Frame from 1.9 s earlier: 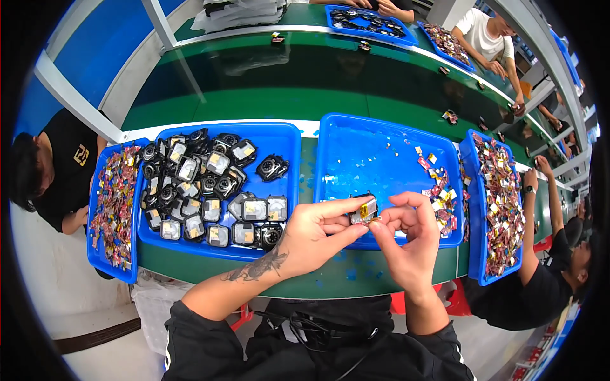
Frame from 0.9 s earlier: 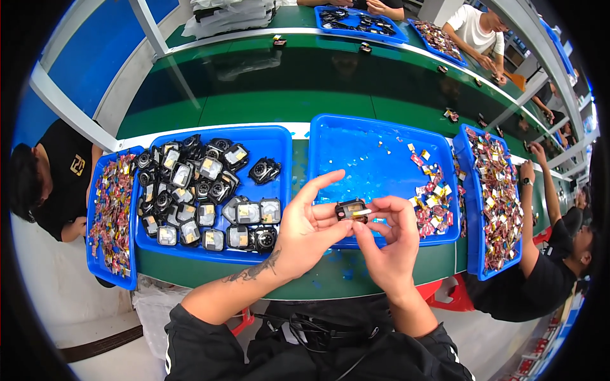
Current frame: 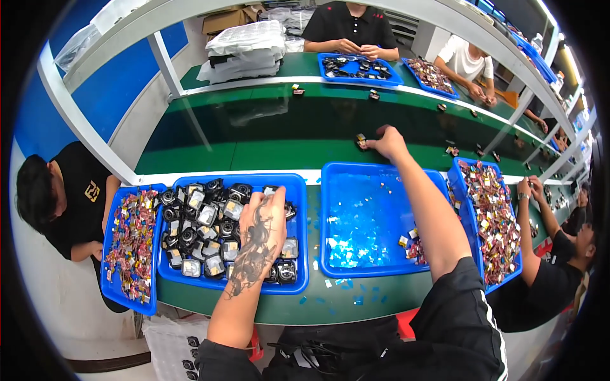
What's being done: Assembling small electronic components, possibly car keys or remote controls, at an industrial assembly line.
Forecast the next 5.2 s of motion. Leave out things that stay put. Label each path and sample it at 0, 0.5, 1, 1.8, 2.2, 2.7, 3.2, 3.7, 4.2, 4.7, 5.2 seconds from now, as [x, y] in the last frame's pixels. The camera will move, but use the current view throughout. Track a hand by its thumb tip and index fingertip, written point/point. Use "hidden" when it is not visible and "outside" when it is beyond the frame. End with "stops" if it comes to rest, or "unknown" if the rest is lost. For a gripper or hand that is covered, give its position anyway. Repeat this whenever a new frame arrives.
black watch-style casing with circuit board: [361, 142] [394, 150] stops
black watch-style casing: hidden [326, 209] [335, 223] [322, 225] [336, 228] [343, 235] [338, 230] [352, 227] [359, 226] [361, 227] [366, 236]
small circuit board with battery and wires: hidden hidden hidden [399, 213] [398, 222] [369, 255] [363, 245] [356, 240] [358, 243] [357, 251] [361, 258]
left hand: [284, 212]/[284, 192] [313, 205]/[323, 196] [342, 233]/[338, 205] [322, 213]/[325, 208] [347, 236]/[351, 212] [363, 262]/[362, 253] [359, 249]/[360, 241] [349, 236]/[350, 210] [353, 242]/[358, 214] [354, 242]/[359, 215] [354, 243]/[362, 218]
right hand: [368, 144]/[381, 133] [420, 235]/[422, 231] [429, 219]/[426, 209] [409, 223]/[409, 211] [406, 225]/[405, 223] [375, 254]/[374, 254] [376, 230]/[373, 219] [363, 242]/[364, 236] [361, 242]/[359, 232] [362, 239]/[363, 232] [368, 240]/[378, 237]

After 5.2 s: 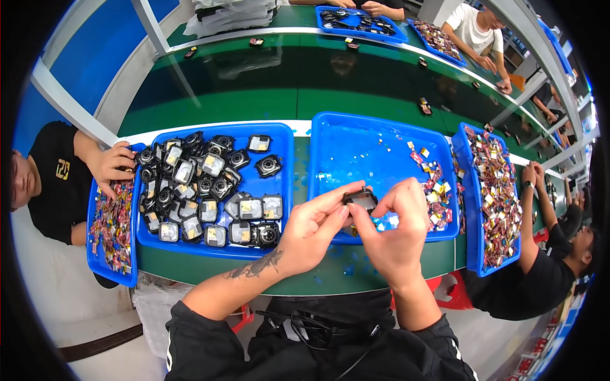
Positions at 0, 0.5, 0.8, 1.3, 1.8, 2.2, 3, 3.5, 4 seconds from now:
black watch-style casing: [360, 201] [354, 192] [359, 214] [366, 226] [370, 226] [359, 218] [359, 202] [355, 203] [355, 126]
small circuit board with battery and wires: [354, 227] [363, 218] [366, 235] [363, 229] [373, 229] [355, 219] [353, 215] [351, 212] [350, 133]
left hand: [346, 209]/[357, 180] [349, 216]/[363, 200] [353, 229]/[364, 215] [360, 242]/[365, 234] [359, 243]/[364, 234] [357, 226]/[363, 219] [354, 224]/[358, 187] [351, 220]/[354, 186] [292, 178]/[298, 145]
right hand: [363, 206]/[375, 204] [370, 220]/[374, 207] [372, 226]/[374, 222] [381, 227]/[382, 216] [352, 229]/[354, 213] [379, 208]/[379, 196] [362, 215]/[371, 212] [358, 216]/[371, 208] [360, 131]/[369, 117]

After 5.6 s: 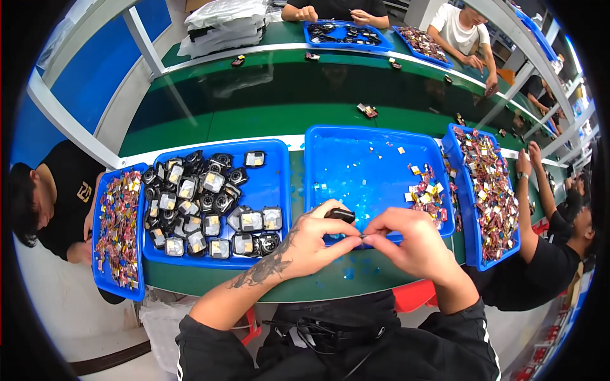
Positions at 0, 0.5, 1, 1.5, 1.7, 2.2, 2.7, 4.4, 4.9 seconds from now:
black watch-style casing: [339, 216] [341, 212] [320, 197] [343, 199] [331, 193] [346, 199] [349, 200] [351, 211] [360, 201]
small circuit board with battery and wires: [362, 239] [359, 243] [356, 208] [352, 224] [349, 222] [346, 224] [350, 221] [351, 226] [357, 214]
left hand: [356, 244]/[358, 232] [361, 242]/[363, 234] [327, 206]/[328, 194] [341, 218]/[341, 185] [320, 197]/[325, 182] [340, 216]/[349, 192] [342, 223]/[351, 196] [348, 239]/[356, 223] [348, 227]/[356, 205]
right hand: [372, 240]/[371, 232] [367, 209]/[367, 206] [365, 212]/[364, 206] [351, 211]/[346, 205] [352, 211]/[348, 203] [352, 217]/[354, 206] [354, 217]/[357, 211] [359, 235]/[368, 219] [355, 222]/[372, 211]

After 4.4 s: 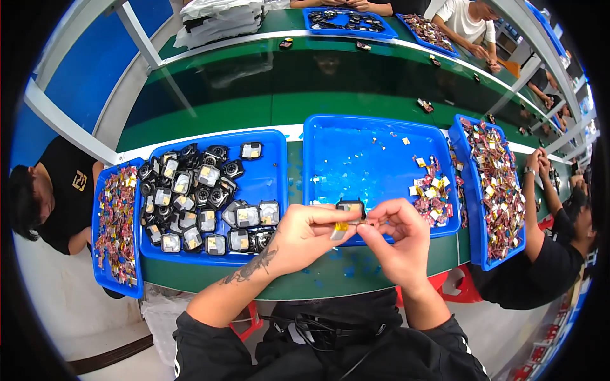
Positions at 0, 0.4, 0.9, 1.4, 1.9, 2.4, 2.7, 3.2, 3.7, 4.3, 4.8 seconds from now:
black watch-style casing: [350, 210] [359, 200] [323, 199] [319, 94] [359, 96] stops
small circuit board with battery and wires: [350, 227] [355, 214] [311, 206] [308, 92] [352, 93] stops
black watch-style casing: [251, 150] [251, 150] [251, 150] [262, 156] [274, 162] [287, 169] [295, 177] [308, 177] [333, 197] [334, 223] [316, 197]
small circuit board with battery and wires: hidden hidden hidden hidden hidden hidden hidden [443, 151] [357, 218] [355, 224] [344, 210]
left hand: [349, 236]/[357, 218] [348, 224]/[357, 200] [341, 212]/[329, 178] [257, 164]/[259, 141] [258, 176]/[254, 160] [297, 172]/[305, 168] [301, 172]/[311, 169] [318, 186]/[322, 163] [357, 231]/[354, 214] [346, 229]/[341, 216] [347, 213]/[347, 209]
right hand: [359, 232]/[370, 216] [356, 217]/[373, 206] [347, 208]/[360, 186] [344, 106]/[352, 93] [379, 88]/[383, 86] [439, 164]/[439, 160] [436, 161]/[433, 156] [441, 151]/[441, 148] [361, 213]/[362, 205] [361, 215]/[355, 223] [368, 195]/[365, 184]

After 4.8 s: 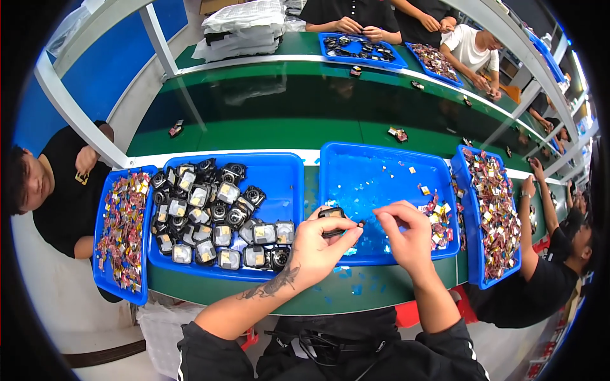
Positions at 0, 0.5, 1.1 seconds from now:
black watch-style casing: [332, 218] [352, 211] [363, 215]
left hand: [360, 234]/[360, 230] [346, 226]/[351, 191] [352, 235]/[362, 202]
right hand: [379, 218]/[376, 209] [365, 231]/[361, 219] [365, 228]/[366, 222]

